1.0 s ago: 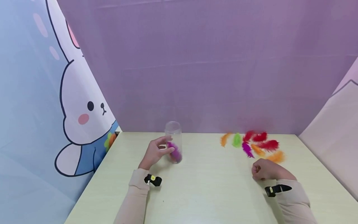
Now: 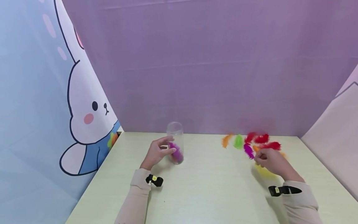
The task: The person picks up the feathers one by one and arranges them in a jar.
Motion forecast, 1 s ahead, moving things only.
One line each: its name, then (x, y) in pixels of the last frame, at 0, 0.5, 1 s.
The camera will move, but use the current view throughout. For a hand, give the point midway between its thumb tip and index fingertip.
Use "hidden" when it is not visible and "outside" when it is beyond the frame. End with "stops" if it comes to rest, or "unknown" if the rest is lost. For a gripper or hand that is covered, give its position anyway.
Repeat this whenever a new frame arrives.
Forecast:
yellow feather: (263, 170) (252, 158) (246, 152)
right hand: (255, 162) (254, 151) (252, 145)

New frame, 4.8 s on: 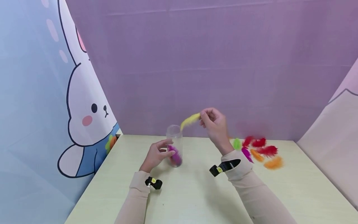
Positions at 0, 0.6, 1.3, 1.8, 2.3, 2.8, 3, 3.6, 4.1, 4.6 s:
yellow feather: (190, 121) (184, 124) (179, 129) (179, 132) (179, 136) (175, 151) stops
right hand: (200, 113) (191, 116) (183, 122) (181, 124) (180, 126) (187, 130) (193, 134) (217, 146) (237, 149) (261, 150)

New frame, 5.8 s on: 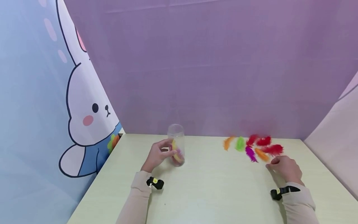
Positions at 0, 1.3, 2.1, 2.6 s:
large orange feather: hidden hidden (260, 162) (249, 151)
right hand: (269, 166) (269, 164) (261, 148) (256, 145)

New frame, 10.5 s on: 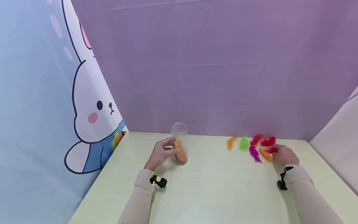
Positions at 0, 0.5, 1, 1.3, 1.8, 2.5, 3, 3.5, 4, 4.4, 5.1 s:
large red feather: (272, 150) (276, 149) (280, 146) (277, 152) (262, 141) (252, 136) (238, 134) (227, 129) (219, 126) (211, 122) (200, 117)
right hand: (274, 151) (275, 153) (277, 148) (276, 142) (267, 136) (253, 135) (244, 131) (233, 126) (225, 123) (218, 120) (207, 115)

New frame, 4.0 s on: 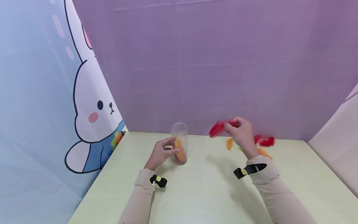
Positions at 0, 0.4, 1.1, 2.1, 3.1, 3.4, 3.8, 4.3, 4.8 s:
large red feather: (219, 128) (212, 124) (201, 118) (189, 122) (185, 128) (184, 130) (182, 152) stops
right hand: (225, 125) (218, 121) (207, 116) (193, 119) (183, 123) (182, 124) (183, 121) (198, 130) (223, 145)

